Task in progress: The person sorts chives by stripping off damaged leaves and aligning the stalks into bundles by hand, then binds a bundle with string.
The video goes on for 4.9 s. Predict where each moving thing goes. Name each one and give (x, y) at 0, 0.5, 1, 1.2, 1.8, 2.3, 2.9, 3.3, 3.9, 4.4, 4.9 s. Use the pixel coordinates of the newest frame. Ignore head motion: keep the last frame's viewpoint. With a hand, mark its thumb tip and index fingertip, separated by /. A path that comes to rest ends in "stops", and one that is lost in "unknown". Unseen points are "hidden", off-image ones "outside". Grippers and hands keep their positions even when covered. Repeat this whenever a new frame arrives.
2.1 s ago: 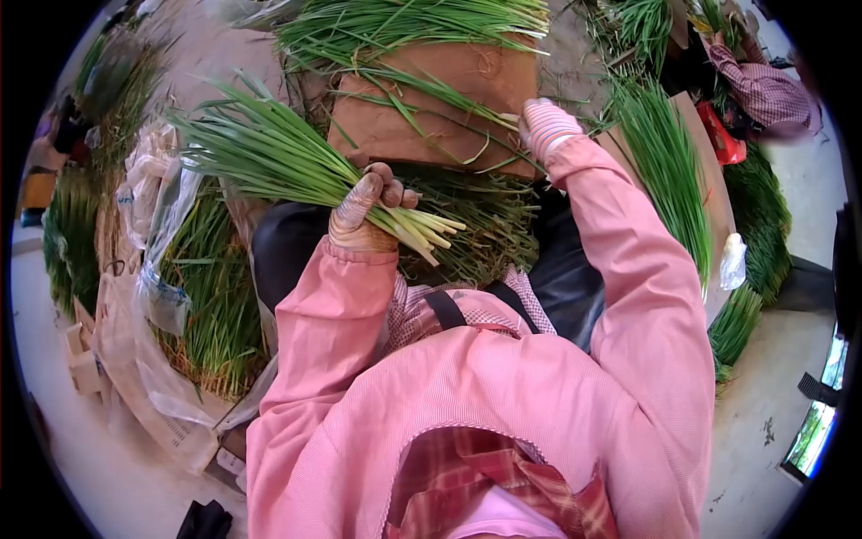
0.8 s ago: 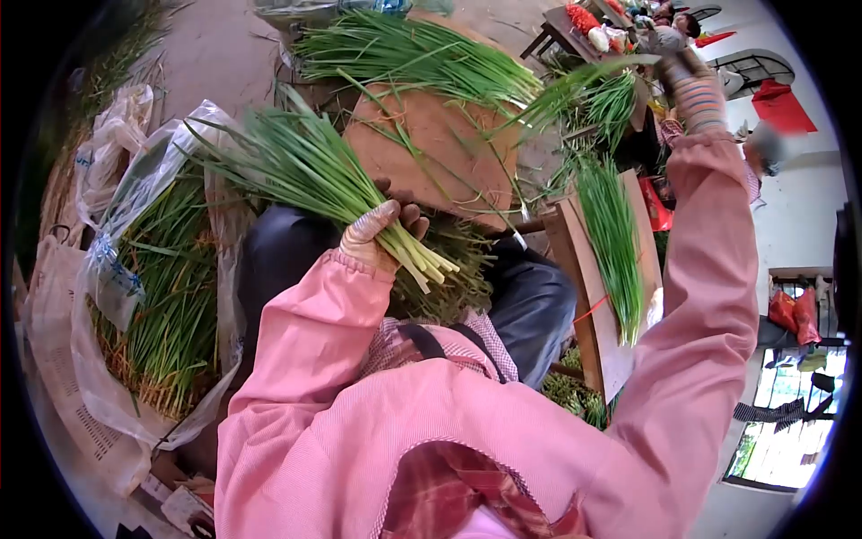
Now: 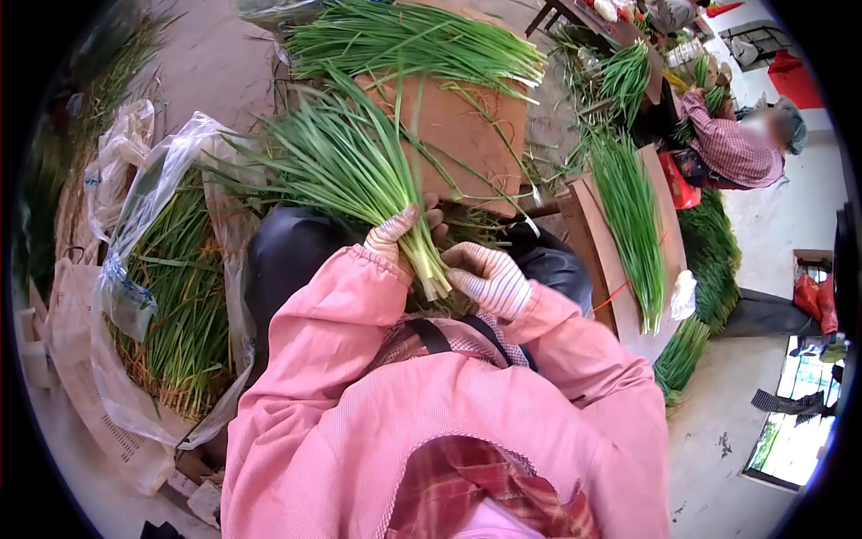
bundle of trimmed chives: (361, 182) (263, 102) (318, 78) (312, 86) (330, 187) (374, 192) (398, 196) (352, 192) (361, 178) (190, 120) (274, 121)
chive stalk with yellow leaf: hidden hidden (484, 85) (500, 73) (522, 139) (486, 180) (447, 197) hidden hidden hidden hidden
left hand: (410, 207)/(420, 200) (345, 120)/(333, 79) (368, 121)/(358, 88) (366, 129)/(357, 92) (418, 213)/(405, 193) (454, 240)/(436, 223) (450, 231)/(446, 227) (428, 216)/(419, 210) (426, 196)/(419, 198) (274, 93)/(270, 97) (325, 111)/(320, 98)
right hand: (453, 269)/(445, 260) (437, 170)/(449, 154) (531, 109)/(533, 100) (549, 91)/(549, 87) (556, 187)/(548, 187) (498, 255)/(500, 251) (460, 255)/(455, 256) (442, 247)/(439, 239) (450, 267)/(456, 258) (480, 300)/(478, 294) (427, 202)/(434, 195)

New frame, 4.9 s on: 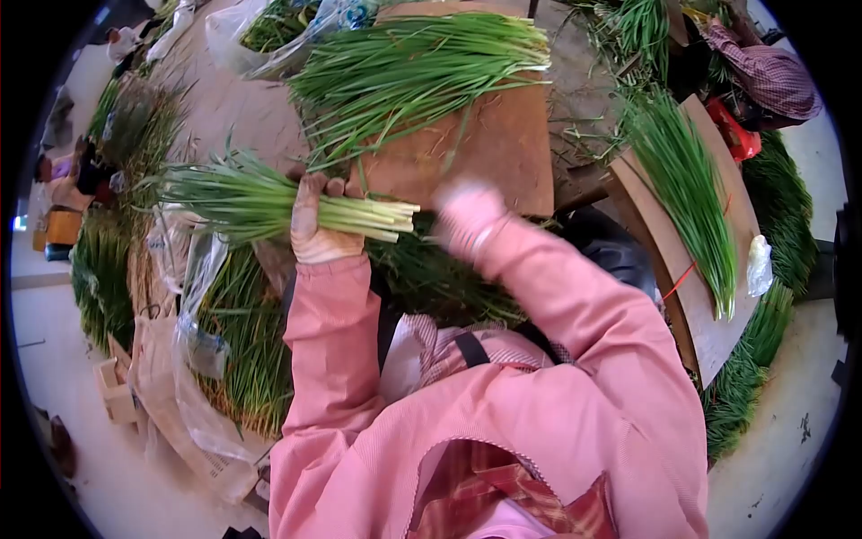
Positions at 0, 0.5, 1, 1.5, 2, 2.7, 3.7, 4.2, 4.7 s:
bundle of trimmed chives: (263, 205) (296, 156) (365, 139) (280, 178) (274, 194) (259, 217) (353, 243) (345, 234) (345, 236)
large pile of untrimmed chives: (420, 70) (420, 70) (414, 64) (421, 91) (404, 72) (435, 118) stops
left hand: (302, 182)/(297, 169) (360, 172)/(344, 154) (435, 173)/(428, 162) (363, 166)/(349, 165) (327, 172)/(316, 174) (294, 221)/(284, 188) (436, 251)/(418, 237) (425, 247)/(408, 232) (428, 250)/(412, 234)
right hand: (449, 223)/(456, 214) (523, 75)/(520, 25) (510, 91)/(493, 49) (512, 135)/(489, 93) (518, 102)/(498, 61) (544, 70)/(542, 56) (531, 209)/(534, 205) (540, 191)/(539, 177) (514, 210)/(515, 213)

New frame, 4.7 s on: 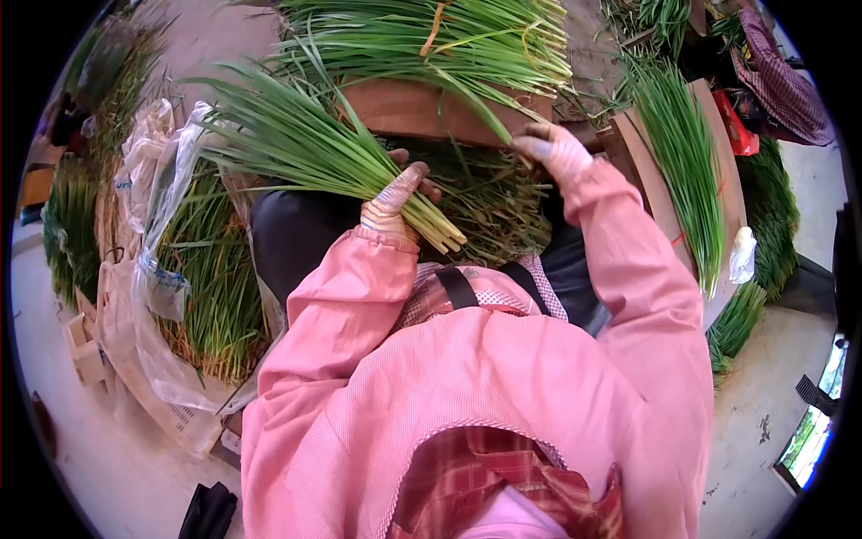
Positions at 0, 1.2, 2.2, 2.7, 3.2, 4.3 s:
bundle of trimmed chives: (323, 151) (361, 143) (358, 144) (303, 156) (226, 152) (210, 161)
left hand: (416, 172)/(399, 154) (431, 168)/(429, 163) (425, 180)/(433, 162) (381, 157)/(373, 149) (299, 125)/(309, 123) (316, 123)/(292, 114)
right hand: (513, 141)/(512, 146) (464, 219)/(462, 209) (439, 194)/(437, 186) (464, 180)/(463, 172) (543, 130)/(552, 110) (556, 101)/(561, 86)

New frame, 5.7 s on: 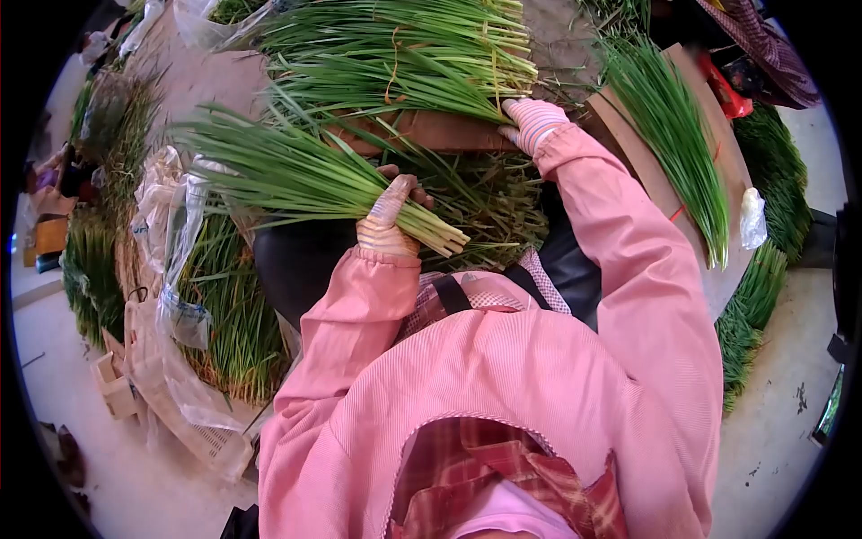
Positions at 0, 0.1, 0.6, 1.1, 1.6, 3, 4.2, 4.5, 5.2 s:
bundle of trimmed chives: (310, 175) (322, 175) (358, 126) (319, 158) (285, 138) (360, 166) (236, 200) (171, 240) (252, 163)
small handful of chives: (438, 94) (442, 101) (406, 119) (401, 109) (387, 118) (405, 162) hidden hidden hidden
left hand: (405, 179)/(392, 169) (422, 182)/(403, 174) (435, 167)/(428, 159) (399, 170)/(390, 162) (358, 130)/(360, 130) (415, 189)/(421, 179) (265, 170)/(269, 163) (241, 203)/(237, 191) (329, 139)/(312, 120)
right hand: (504, 133)/(509, 110) (494, 144)/(499, 130) (454, 223)/(452, 210) (422, 172)/(418, 164) (430, 170)/(431, 175) (446, 214)/(444, 196) (468, 213)/(472, 207) (399, 159)/(418, 118) (469, 195)/(466, 163)

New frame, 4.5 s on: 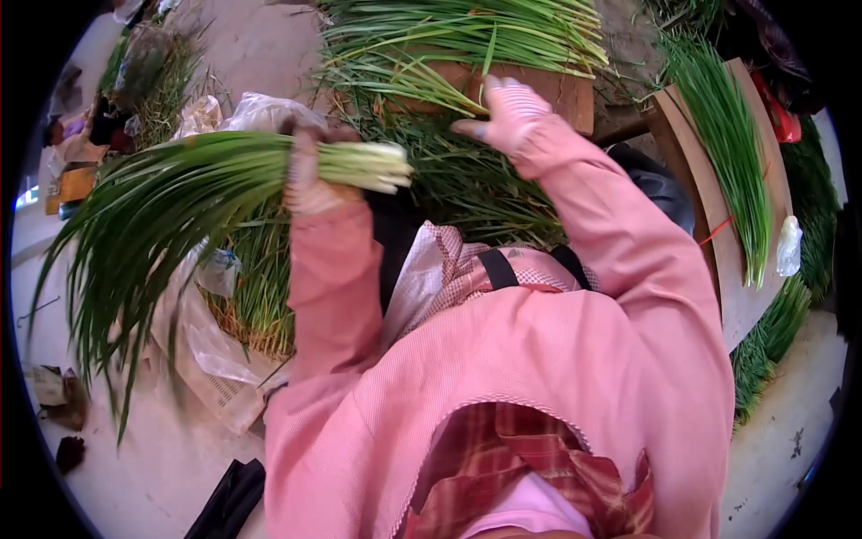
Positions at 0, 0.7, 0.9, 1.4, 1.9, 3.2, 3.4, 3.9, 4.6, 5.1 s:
bundle of trimmed chives: (215, 172) (318, 97) (359, 94) (427, 59) (518, 21) (748, 118) (798, 138) (597, 138) (678, 54) (768, 166)
left hand: (302, 139)/(298, 128) (409, 86)/(389, 66) (448, 68)/(428, 60) (524, 84)/(511, 83) (568, 150)/(549, 111) (438, 48)/(447, 54) (332, 57)/(333, 55) (687, 280)/(700, 255) (750, 210)/(759, 194) (791, 108)/(789, 110)
right hand: (471, 122)/(492, 84) (541, 168)/(539, 136) (606, 103)/(567, 85) (528, 167)/(527, 108) (614, 139)/(598, 133) (805, 300)/(750, 236) (812, 347)/(793, 259) (689, 261)/(722, 219) (715, 242)/(702, 197) (778, 268)/(797, 249)

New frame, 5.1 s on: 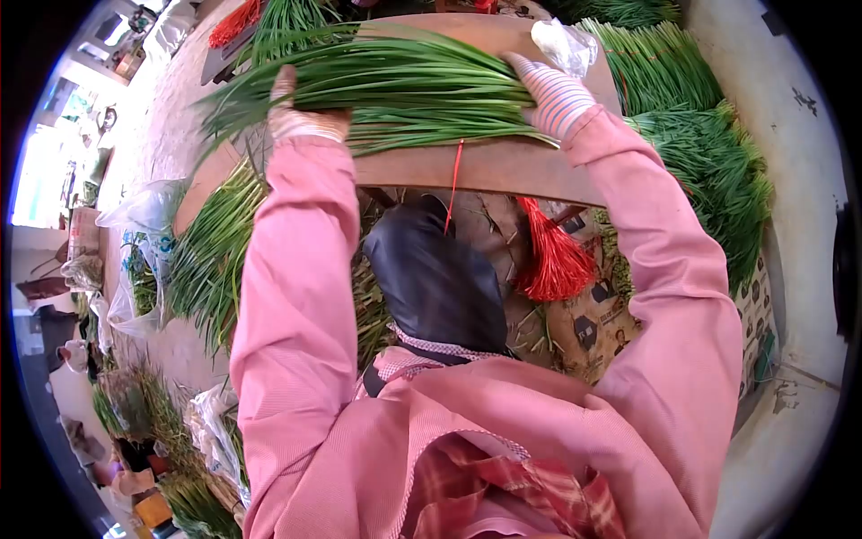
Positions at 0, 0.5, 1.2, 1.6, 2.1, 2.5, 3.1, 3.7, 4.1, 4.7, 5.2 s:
bundle of trimmed chives: (404, 78) (424, 110) (408, 91) (428, 96) stops
chive stalk: hidden hidden hidden (246, 285) (264, 324) (254, 345) (259, 347) (237, 342) (254, 348) (239, 342) (156, 361)
handful of untrimmed chives: hidden hidden hidden hidden hidden hidden hidden hidden (231, 281) (226, 283) (200, 260)
left hand: (290, 68)/(307, 59) (421, 165)/(418, 152) (294, 276)/(284, 268) (225, 330)/(220, 332) (275, 320)/(283, 325) (267, 332)/(277, 336) (267, 335)/(277, 340) (262, 328)/(269, 333) (268, 338)/(272, 329) (251, 316)/(256, 313) (182, 340)/(173, 343)
right hand: (524, 102)/(506, 61) (541, 130)/(519, 81) (497, 118)/(483, 67) (278, 252)/(271, 244) (312, 304)/(309, 297) (284, 336)/(289, 332) (303, 323)/(307, 317) (291, 338)/(281, 327) (304, 325)/(307, 325) (273, 257)/(259, 233) (239, 226)/(232, 212)

